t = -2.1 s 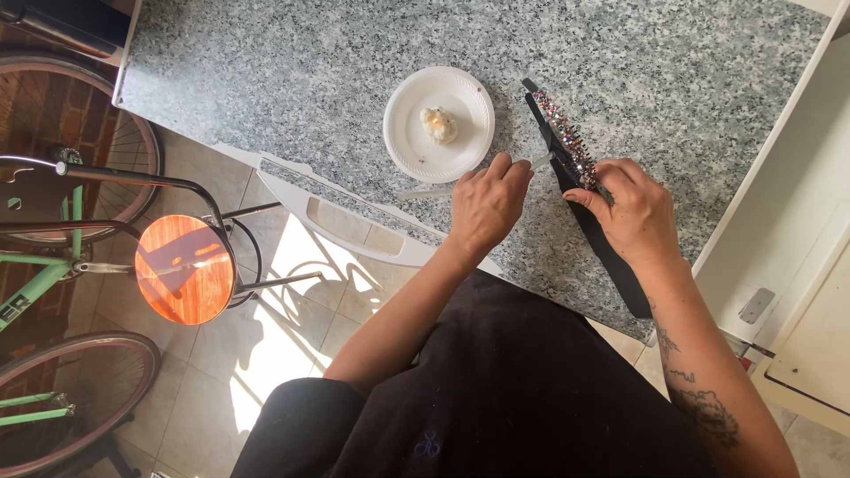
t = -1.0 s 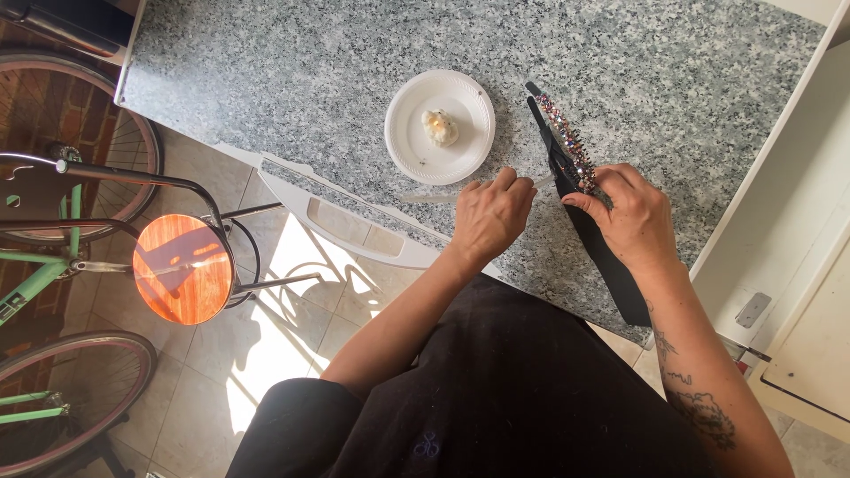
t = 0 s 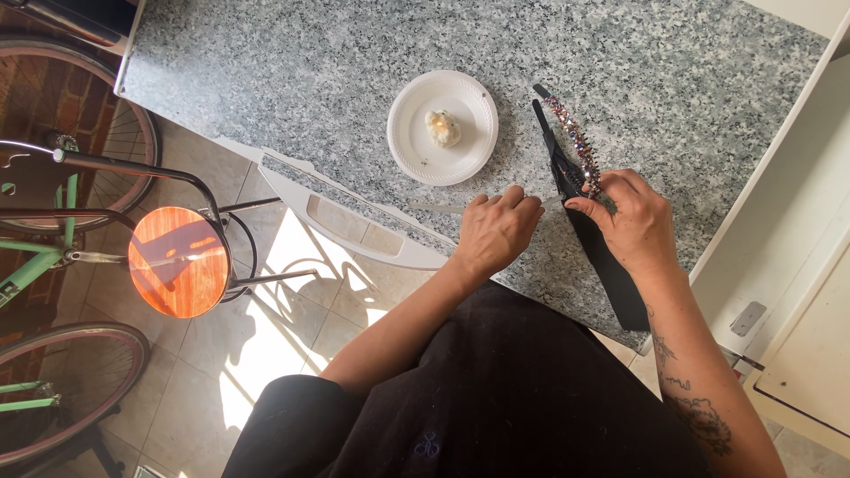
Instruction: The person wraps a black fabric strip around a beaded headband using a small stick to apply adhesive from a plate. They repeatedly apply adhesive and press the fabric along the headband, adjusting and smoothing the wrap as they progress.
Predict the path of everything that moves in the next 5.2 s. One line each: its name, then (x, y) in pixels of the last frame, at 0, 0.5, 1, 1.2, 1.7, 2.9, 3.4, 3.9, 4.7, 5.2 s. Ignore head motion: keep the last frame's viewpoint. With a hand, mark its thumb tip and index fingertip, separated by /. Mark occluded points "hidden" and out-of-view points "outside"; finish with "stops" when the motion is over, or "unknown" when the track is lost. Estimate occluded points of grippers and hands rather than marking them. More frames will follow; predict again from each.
beaded headband: (582, 146) (589, 147) (599, 147) (606, 146) (607, 139) (672, 182) (711, 202) (726, 217) (746, 232) (753, 245)
black fabric strip: (604, 255) (602, 258) (603, 255) (605, 253) (603, 250) (615, 264) (606, 264) (602, 266) (619, 304) (622, 314)
thin translucent glue stick: (462, 208) (461, 213) (449, 225) (433, 216) hidden (300, 133) stops
left hand: (538, 211)/(532, 211) (539, 220)/(533, 219) (497, 235)/(495, 225) (470, 224)/(470, 210) (520, 203)/(499, 220) (531, 189)/(539, 170) (572, 187)/(578, 178) (574, 196)/(582, 188) (575, 231)/(588, 223) (578, 247)/(598, 240)
right hand: (574, 199)/(593, 194) (575, 202)/(593, 194) (580, 201)/(595, 192) (585, 199)/(599, 190) (581, 197)/(603, 190) (609, 217)/(623, 212) (623, 232)/(635, 227) (633, 250)/(640, 240) (651, 285)/(640, 251) (604, 234)/(577, 256)

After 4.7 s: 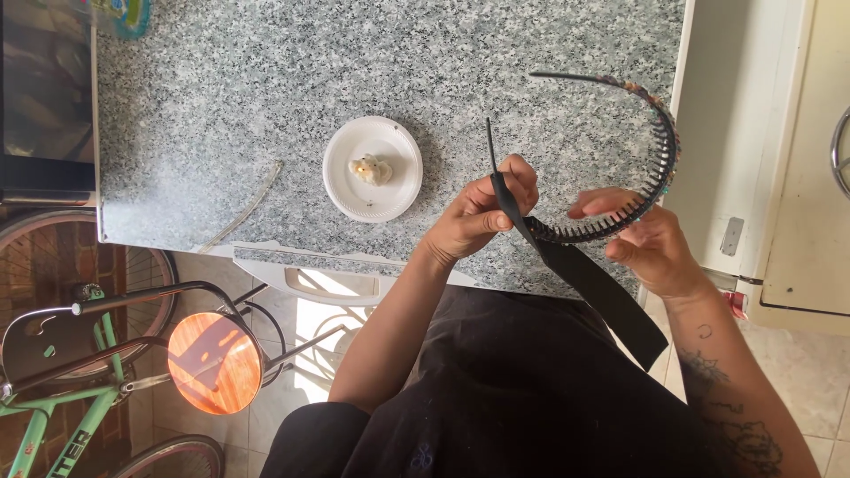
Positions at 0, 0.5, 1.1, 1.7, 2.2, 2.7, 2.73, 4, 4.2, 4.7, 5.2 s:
beaded headband: (665, 170) (673, 180) (677, 202) (668, 273) (640, 287) (634, 282) (634, 281) (635, 295) (635, 296) (661, 281) (613, 278)
black fabric strip: (582, 275) (585, 283) (589, 305) (588, 292) (589, 284) (588, 285) (588, 284) (569, 278) (570, 282) (573, 297) (567, 287)
left hand: (513, 223)/(525, 210) (513, 239)/(534, 224) (505, 239)/(525, 230) (522, 219)/(529, 208) (531, 219)/(532, 206) (539, 216)/(534, 208) (539, 216)/(533, 208) (531, 222)/(540, 216) (533, 228)/(543, 221) (543, 231)/(552, 225) (542, 217)/(555, 217)
right hand: (607, 246)/(588, 217) (550, 213)/(534, 242) (527, 235)/(515, 255) (538, 222)/(534, 216) (538, 214)/(543, 218) (541, 214)/(548, 228) (542, 213)/(548, 227) (543, 234)/(546, 231) (544, 236)/(546, 231) (550, 235)/(551, 235) (553, 222)/(546, 224)

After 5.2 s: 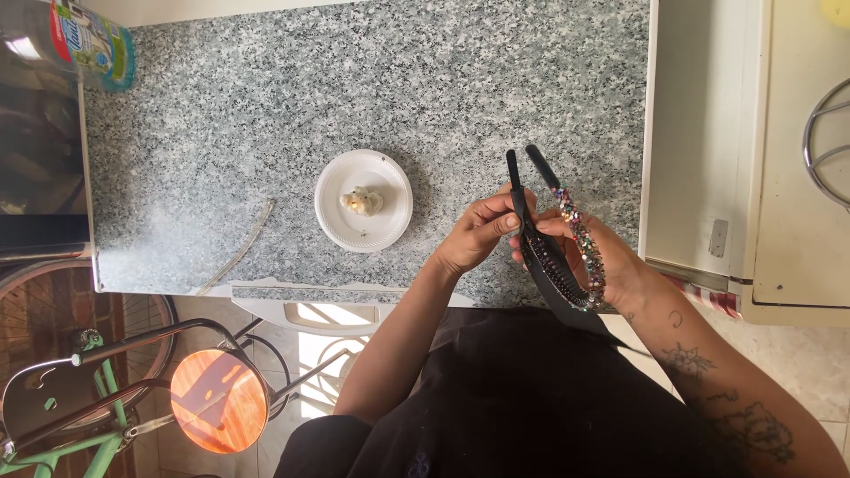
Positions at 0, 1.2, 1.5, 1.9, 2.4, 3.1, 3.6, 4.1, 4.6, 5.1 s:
beaded headband: (594, 272) (633, 247) (725, 237) (576, 209) (524, 167) (544, 193) (523, 178) (530, 133) (538, 148) (541, 147)
black fabric strip: (551, 285) (579, 261) (597, 253) (570, 191) (536, 203) (530, 212) (479, 213) (473, 208) (450, 210) (442, 202)
left hand: (520, 219)/(533, 219) (572, 170)/(586, 161) (617, 278)/(547, 211) (576, 231)/(565, 219) (530, 202)/(506, 210) (527, 209)/(515, 199) (523, 231)/(506, 231) (543, 214)/(539, 207) (546, 210)/(540, 202) (551, 201)/(538, 194)
right hand: (531, 224)/(525, 226) (586, 187)/(574, 180) (600, 177)/(593, 168) (589, 183)/(586, 183) (569, 208)/(567, 200) (575, 195)/(613, 152) (566, 188)/(574, 180) (570, 197)/(576, 191) stops

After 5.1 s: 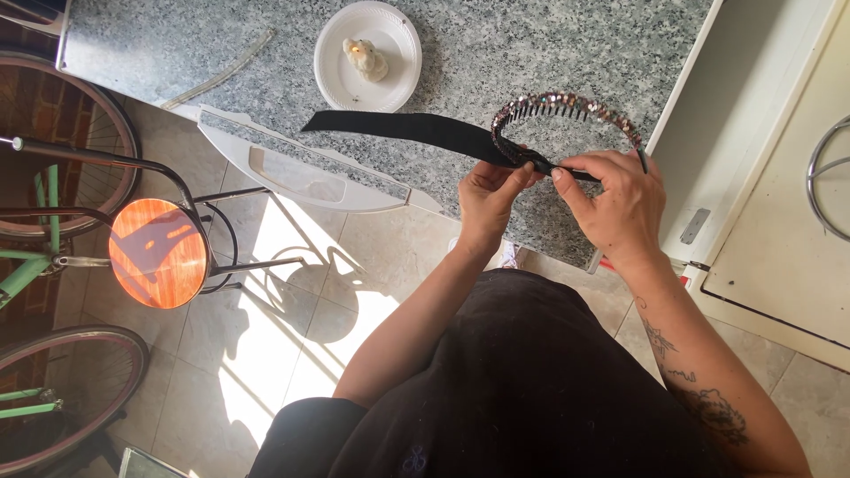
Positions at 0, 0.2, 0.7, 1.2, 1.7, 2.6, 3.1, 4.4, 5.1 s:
beaded headband: (547, 102) (546, 111) (555, 163) (553, 153) (572, 103) (580, 80) (576, 85) (554, 145) (563, 122)
black fabric strip: (425, 129) (422, 137) (411, 146) (413, 126) (432, 98) (420, 121) (416, 139) (425, 114) (426, 101)
left hand: (536, 165)/(527, 154) (536, 164)/(526, 151) (539, 168)/(529, 161) (543, 163)/(534, 162) (537, 168)/(529, 164) (540, 210)/(546, 186) (533, 215)/(538, 198) (525, 200)/(517, 172) (515, 198)/(512, 179)
right hand: (555, 166)/(563, 164) (555, 167)/(571, 158) (550, 159)/(555, 161) (555, 171)/(571, 170) (541, 181)/(544, 174) (539, 211)/(543, 204) (533, 218)/(540, 212) (543, 198)/(538, 198) (534, 207)/(534, 206)

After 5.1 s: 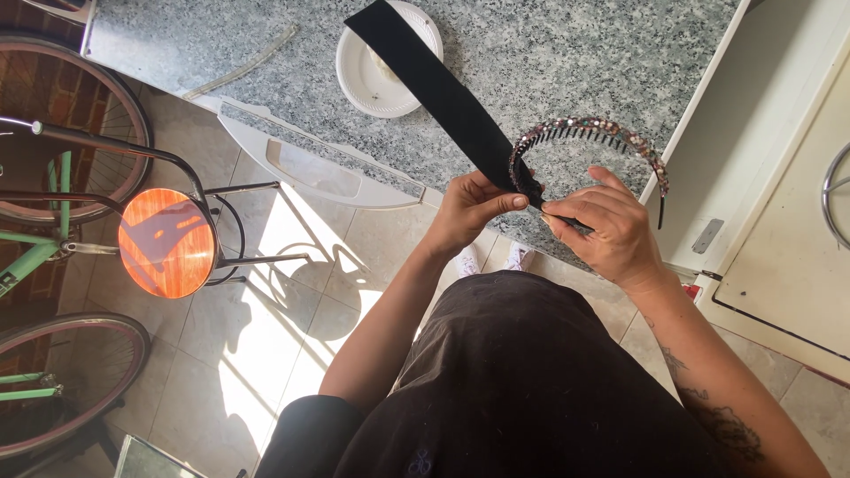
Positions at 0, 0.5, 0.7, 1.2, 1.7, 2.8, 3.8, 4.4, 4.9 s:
beaded headband: (582, 127) (571, 121) (569, 123) (565, 121) (561, 103) (564, 95) (572, 120) (627, 133) (678, 141)
black fabric strip: (445, 100) (423, 118) (413, 125) (402, 131) (399, 145) (409, 172) (416, 175) (481, 114) (556, 73)
left hand: (529, 201)/(527, 182) (526, 207)/(527, 185) (524, 213)/(524, 192) (526, 217)/(525, 195) (531, 210)/(525, 196) (530, 229)/(527, 195) (508, 223)/(499, 170) (562, 203)/(551, 182) (574, 199)/(573, 145)
right hand: (548, 211)/(548, 210) (541, 223)/(540, 216) (538, 229)/(538, 220) (534, 230)/(538, 211) (530, 214)/(534, 208) (536, 210)/(538, 206) (536, 206)/(540, 204) (568, 191)/(581, 184) (595, 191)/(602, 184)

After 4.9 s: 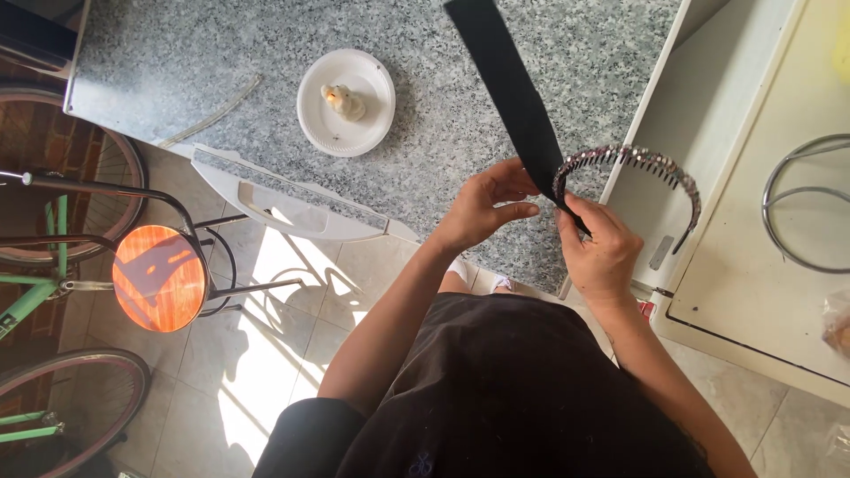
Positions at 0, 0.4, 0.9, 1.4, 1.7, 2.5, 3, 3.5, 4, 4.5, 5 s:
beaded headband: (631, 155) (623, 131) (607, 118) (569, 80) (548, 95) (539, 90) stops
black fabric strip: (515, 100) (542, 71) (564, 41) (492, 24) (464, 18) (461, 27) (458, 24) (454, 25) (450, 23) stops
thin translucent glue stick: (216, 116) (216, 116) (173, 110) (87, 91) (137, 103) (122, 116) (135, 120) (121, 114) (126, 117) (115, 118) (115, 121)
left hand: (543, 215)/(537, 164) (504, 230)/(503, 196) (268, 113)/(261, 101) (300, 137)/(297, 128) (302, 140)/(303, 132) (303, 139)/(302, 140) (302, 135)/(301, 138) (301, 139)/(300, 137) stops
right hand: (562, 205)/(566, 198) (551, 180)/(563, 167) (545, 167)/(555, 156) (504, 142)/(505, 122) (500, 133)/(497, 107) (495, 135)/(492, 111) stops

